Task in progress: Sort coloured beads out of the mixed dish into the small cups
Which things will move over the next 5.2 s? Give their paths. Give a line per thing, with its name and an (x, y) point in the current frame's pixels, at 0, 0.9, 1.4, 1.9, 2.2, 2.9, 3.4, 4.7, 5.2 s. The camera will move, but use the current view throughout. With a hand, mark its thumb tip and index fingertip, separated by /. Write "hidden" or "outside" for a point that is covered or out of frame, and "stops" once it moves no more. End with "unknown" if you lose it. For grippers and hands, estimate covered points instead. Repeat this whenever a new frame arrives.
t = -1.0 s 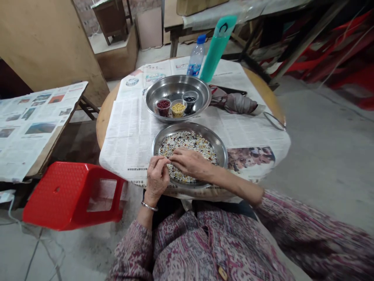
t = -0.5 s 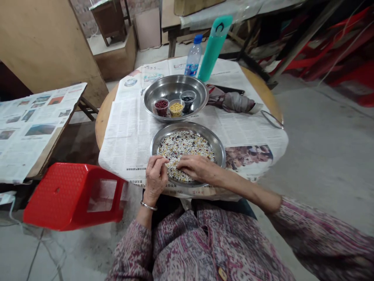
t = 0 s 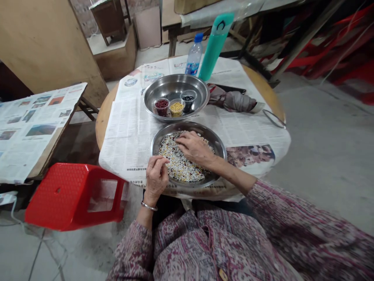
right hand: (179, 144)/(173, 144) (201, 149)/(197, 151) (186, 153)/(181, 152) (180, 163)/(177, 163) (191, 146)/(185, 147) (183, 160)/(180, 164) (181, 157)/(176, 157) (171, 161)/(168, 165) (182, 148)/(175, 148)

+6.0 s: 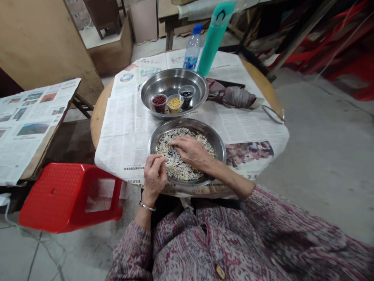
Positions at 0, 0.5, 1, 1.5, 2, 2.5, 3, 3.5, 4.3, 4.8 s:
right hand: (175, 147)/(168, 146) (174, 162)/(170, 163) (190, 147)/(186, 148) (181, 145)/(174, 141) (186, 144)/(180, 144) (177, 146)/(170, 141) (187, 162)/(181, 162) (181, 152)/(176, 149) (176, 168)/(172, 168) (195, 146)/(188, 148)

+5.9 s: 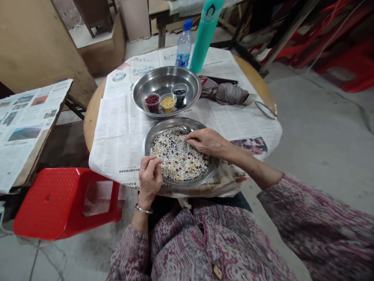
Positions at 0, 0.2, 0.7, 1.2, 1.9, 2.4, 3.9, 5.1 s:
right hand: (187, 140)/(184, 145) (184, 137)/(179, 140) (191, 151)/(189, 157) (187, 150)/(185, 154) (189, 142)/(184, 135) (180, 146)/(174, 146) (165, 141)/(160, 141) (186, 146)/(182, 148)

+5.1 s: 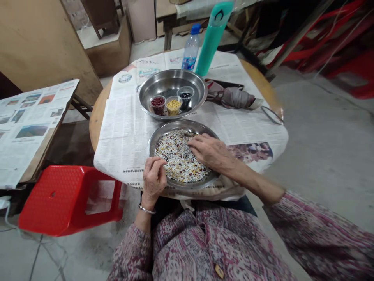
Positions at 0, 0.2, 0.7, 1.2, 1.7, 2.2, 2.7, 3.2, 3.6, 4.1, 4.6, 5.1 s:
left hand: (161, 165)/(168, 164) (161, 165)/(168, 164) (171, 172)/(175, 169) (169, 166)/(167, 148) (177, 157)/(182, 155) (171, 169)/(172, 158) (182, 159)/(188, 156) (173, 166)/(177, 155) (183, 158)/(188, 153) (197, 152)/(206, 146) (182, 157)/(183, 144) (194, 165)/(195, 165)
right hand: (191, 148)/(187, 149) (184, 160)/(181, 162) (197, 162)/(194, 162) (203, 161)/(199, 161) (203, 161)/(199, 163) (203, 160)/(199, 162) (203, 161)/(197, 161) (204, 160)/(199, 160) (204, 160)/(200, 162) (212, 160)/(206, 150) (209, 159)/(204, 150) (208, 159)/(202, 152)

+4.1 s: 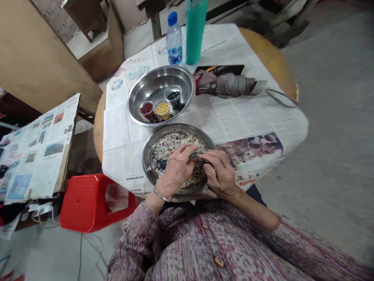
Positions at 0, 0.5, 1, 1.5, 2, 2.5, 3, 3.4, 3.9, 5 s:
left hand: (191, 156)/(199, 149) (179, 160)/(178, 147) (189, 170)/(190, 169) (184, 145)/(186, 140) (191, 181)/(192, 167) (170, 150)/(177, 148) (184, 171)/(191, 170) (188, 160)/(188, 140) (186, 165)/(191, 165) (179, 178)/(180, 180)

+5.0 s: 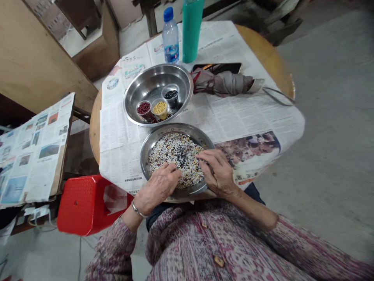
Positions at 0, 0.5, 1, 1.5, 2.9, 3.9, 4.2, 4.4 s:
left hand: (178, 179)/(179, 181) (185, 174)/(186, 174) (178, 159)/(184, 160) (172, 166)/(177, 154) (182, 178)/(181, 176) (174, 155)/(180, 154) (188, 179)/(193, 177) (192, 175)/(197, 171)

